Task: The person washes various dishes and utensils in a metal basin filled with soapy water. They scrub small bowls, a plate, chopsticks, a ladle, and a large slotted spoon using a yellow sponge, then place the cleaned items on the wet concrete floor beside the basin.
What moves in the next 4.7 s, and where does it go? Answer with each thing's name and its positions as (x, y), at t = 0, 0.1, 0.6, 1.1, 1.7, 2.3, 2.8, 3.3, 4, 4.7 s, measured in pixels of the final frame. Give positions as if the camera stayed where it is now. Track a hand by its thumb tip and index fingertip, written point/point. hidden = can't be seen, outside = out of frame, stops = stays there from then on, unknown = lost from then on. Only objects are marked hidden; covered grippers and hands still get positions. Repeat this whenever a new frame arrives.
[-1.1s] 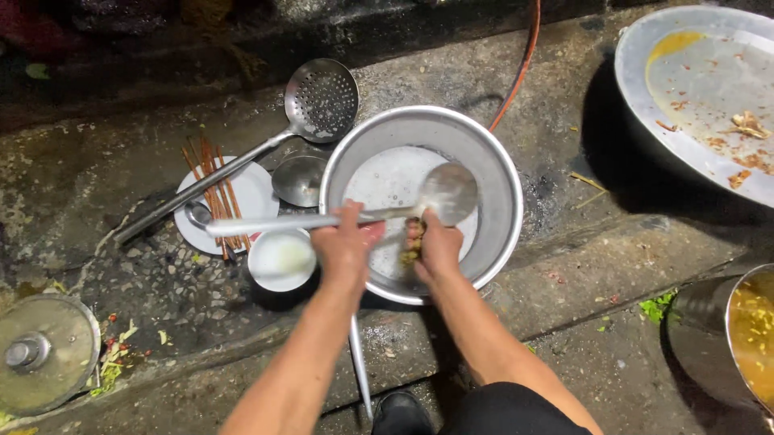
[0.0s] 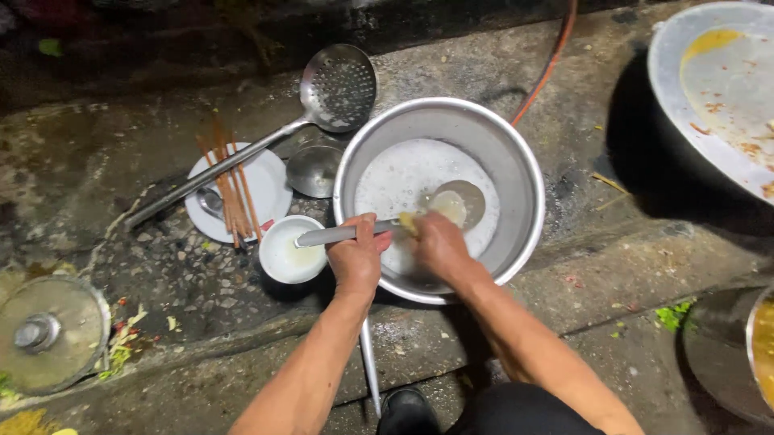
long-handled steel ladle: (389, 225) (388, 227) (391, 228) (393, 200) (315, 165) (292, 126) (298, 143) stops
yellow sponge: (409, 224) (397, 227) (419, 223) (433, 223) (427, 231) (414, 241) stops
steel pot with yellow broth: (738, 353) (738, 353) (738, 353) (738, 353) (738, 353) (738, 353) (738, 353) outside (701, 374) outside
left hand: (370, 217)/(373, 217) (371, 217)/(374, 216) (370, 218)/(373, 215) (384, 210)/(387, 201) (281, 165)/(286, 153) (224, 120)/(252, 135) unknown
right hand: (406, 240)/(411, 236) (400, 242)/(404, 237) (429, 238)/(434, 239) (434, 240)/(447, 214) (429, 251)/(439, 225) (430, 256)/(435, 245) (650, 305)/(676, 283) (730, 386)/(729, 384) (646, 369)/(659, 345) (663, 398)/(662, 367)

